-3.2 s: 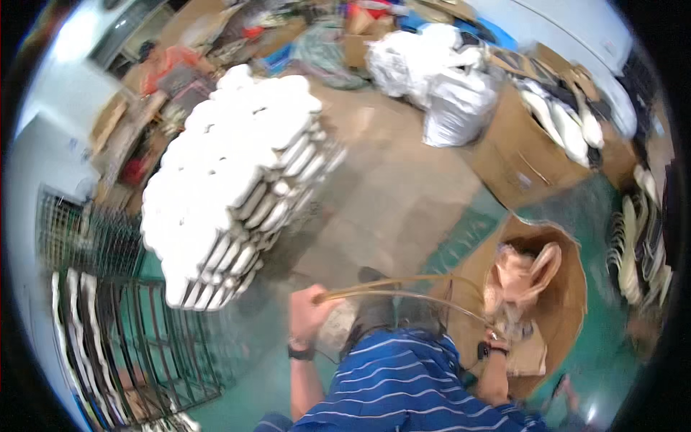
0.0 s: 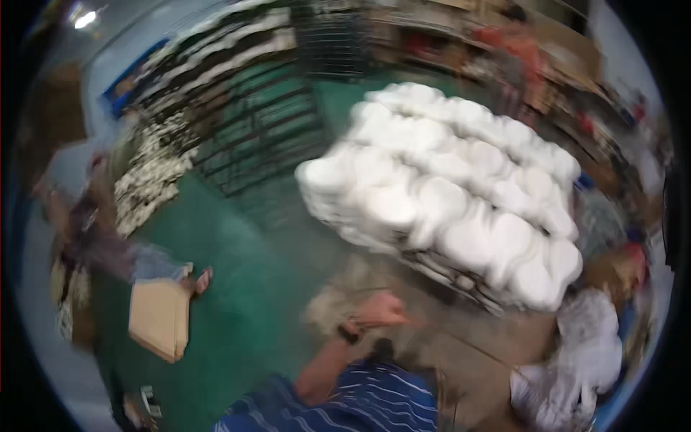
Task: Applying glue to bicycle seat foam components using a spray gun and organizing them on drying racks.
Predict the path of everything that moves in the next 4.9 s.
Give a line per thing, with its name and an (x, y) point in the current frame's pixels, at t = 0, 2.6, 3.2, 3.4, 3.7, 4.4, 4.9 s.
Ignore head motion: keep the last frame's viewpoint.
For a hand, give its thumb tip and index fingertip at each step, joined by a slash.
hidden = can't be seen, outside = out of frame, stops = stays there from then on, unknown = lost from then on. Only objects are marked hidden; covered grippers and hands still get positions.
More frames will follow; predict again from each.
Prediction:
silver spray gun with green ring: hidden hidden (653, 282) (653, 281) (647, 279) (652, 258) (649, 265)
pair of translucent tan hoses: (459, 342) (553, 346) (588, 359) (583, 361) (580, 347) stops
left hand: (410, 324)/(397, 318) (551, 344)/(529, 341) (556, 343)/(539, 344) (553, 343)/(541, 347) (554, 338)/(540, 341) stops

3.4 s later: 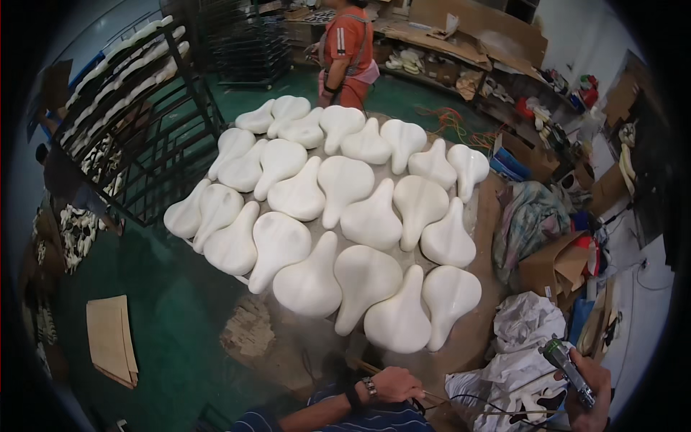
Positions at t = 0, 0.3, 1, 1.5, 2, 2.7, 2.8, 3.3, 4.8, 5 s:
silver spray gun with green ring: (568, 369) (556, 364) (570, 337) (562, 347) (553, 350) (553, 354) (556, 348) (535, 333) (546, 307) (548, 325)
pair of translucent tan hoses: (470, 417) (464, 402) (461, 406) (457, 407) (456, 407) (455, 405) (455, 403) (457, 395) (451, 395) (506, 379)
left hand: (423, 395)/(411, 394) (421, 392)/(407, 389) (417, 393)/(399, 392) (415, 393)/(398, 392) (416, 393)/(397, 392) (417, 392)/(397, 391) (417, 391)/(397, 391) (418, 387)/(399, 387) (413, 381)/(399, 380) (409, 383)/(393, 381)
right hand: (569, 399)/(573, 360) (562, 399)/(567, 349) (565, 357)/(574, 313) (566, 363)/(572, 318) (554, 368)/(559, 323) (554, 370)/(563, 323) (554, 376)/(561, 324) (539, 366)/(546, 302) (544, 325)/(549, 288) (541, 339)/(549, 317)

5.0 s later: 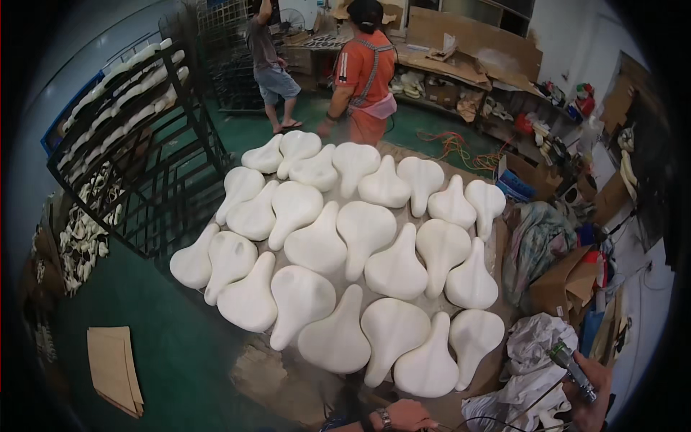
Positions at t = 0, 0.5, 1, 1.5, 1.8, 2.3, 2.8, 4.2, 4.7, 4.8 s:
silver spray gun with green ring: (574, 370) (563, 410) outside outside outside outside outside outside outside outside
pair of translucent tan hoses: (529, 410) outside outside outside outside outside outside outside outside outside
left hand: (436, 425)/(419, 423) outside outside outside outside/(373, 429) outside/(381, 430) outside/(378, 429) outside outside outside
right hand: (568, 385)/(575, 363) (552, 427)/(569, 403) outside outside/(494, 426) outside/(480, 421) outside outside outside/(542, 420) outside outside

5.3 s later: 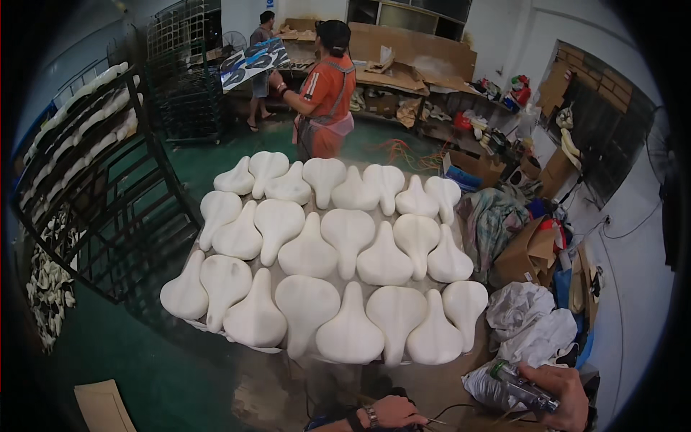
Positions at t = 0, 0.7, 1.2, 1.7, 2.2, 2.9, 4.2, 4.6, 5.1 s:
silver spray gun with green ring: (523, 387) (534, 357) (536, 361) (520, 382) (507, 401) (504, 391) (505, 393) (517, 371) (525, 358)
pair of translucent tan hoses: (448, 423) (460, 406) (453, 409) (433, 415) (423, 425) (428, 424) (426, 420) (439, 413) (446, 409)
left hand: (426, 424)/(411, 422) (439, 401)/(422, 404) (436, 408)/(421, 406) (416, 424)/(406, 413) (401, 423)/(399, 417) (402, 420)/(397, 414) (405, 418)/(400, 412) (417, 413)/(409, 405) (422, 414)/(415, 403)
right hand: (524, 412)/(526, 369) (546, 380)/(534, 341) (550, 377)/(534, 344) (535, 401)/(522, 367) (507, 426)/(512, 384) (521, 408)/(508, 375) (505, 424)/(508, 377) (530, 393)/(519, 354) (529, 390)/(525, 344)

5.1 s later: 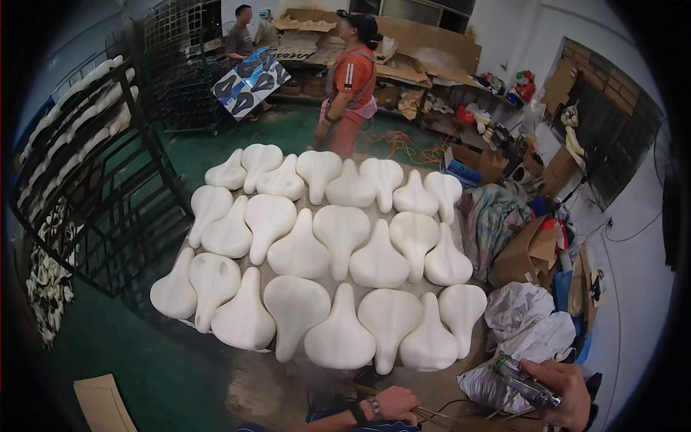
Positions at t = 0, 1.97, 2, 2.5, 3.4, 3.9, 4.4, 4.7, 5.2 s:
silver spray gun with green ring: (525, 381) (512, 344) (514, 339) (521, 317) (515, 334) (507, 367) (526, 369) (525, 357) (456, 374)
pair of translucent tan hoses: (441, 417) (458, 410) (459, 409) (458, 406) (455, 408) (446, 423) (458, 420) (455, 417) (434, 426)
left hand: (416, 421)/(410, 410) (434, 405)/(416, 406) (435, 405)/(416, 406) (434, 402)/(414, 407) (431, 405)/(412, 407) (421, 418)/(397, 418) (431, 417)/(411, 420) (429, 416)/(406, 419) (407, 422)/(384, 419)
right hand: (525, 415)/(526, 367) (521, 366)/(513, 319) (520, 363)/(512, 316) (520, 350)/(514, 297) (522, 355)/(520, 304) (506, 393)/(512, 342) (529, 392)/(527, 343) (533, 385)/(532, 325) (464, 381)/(468, 336)

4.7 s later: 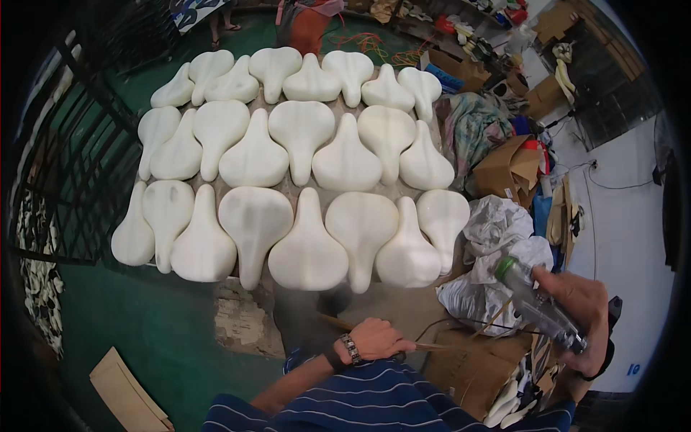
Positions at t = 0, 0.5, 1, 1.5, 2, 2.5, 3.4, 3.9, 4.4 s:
silver spray gun with green ring: (538, 303) (454, 326) (414, 272) (402, 203) (390, 178) (397, 245) (363, 280) (299, 312) (233, 297)
pair of translucent tan hoses: (441, 347) (418, 359) (404, 349) (404, 342) (403, 341) (391, 355) (375, 359) (343, 355) (340, 367)
left hand: (412, 345)/(388, 346) (389, 354)/(364, 349) (373, 343)/(348, 339) (373, 338)/(350, 335) (369, 337)/(347, 335) (357, 344)/(335, 338) (341, 358)/(328, 358) (333, 359)/(320, 353) (308, 354)/(294, 348)
right hand: (544, 344)/(547, 260) (465, 337)/(473, 270) (412, 305)/(416, 222) (409, 255)/(381, 158) (370, 260)/(400, 139) (364, 290)/(420, 201) (390, 322)/(353, 220) (344, 355)/(298, 283) (252, 344)/(225, 238)

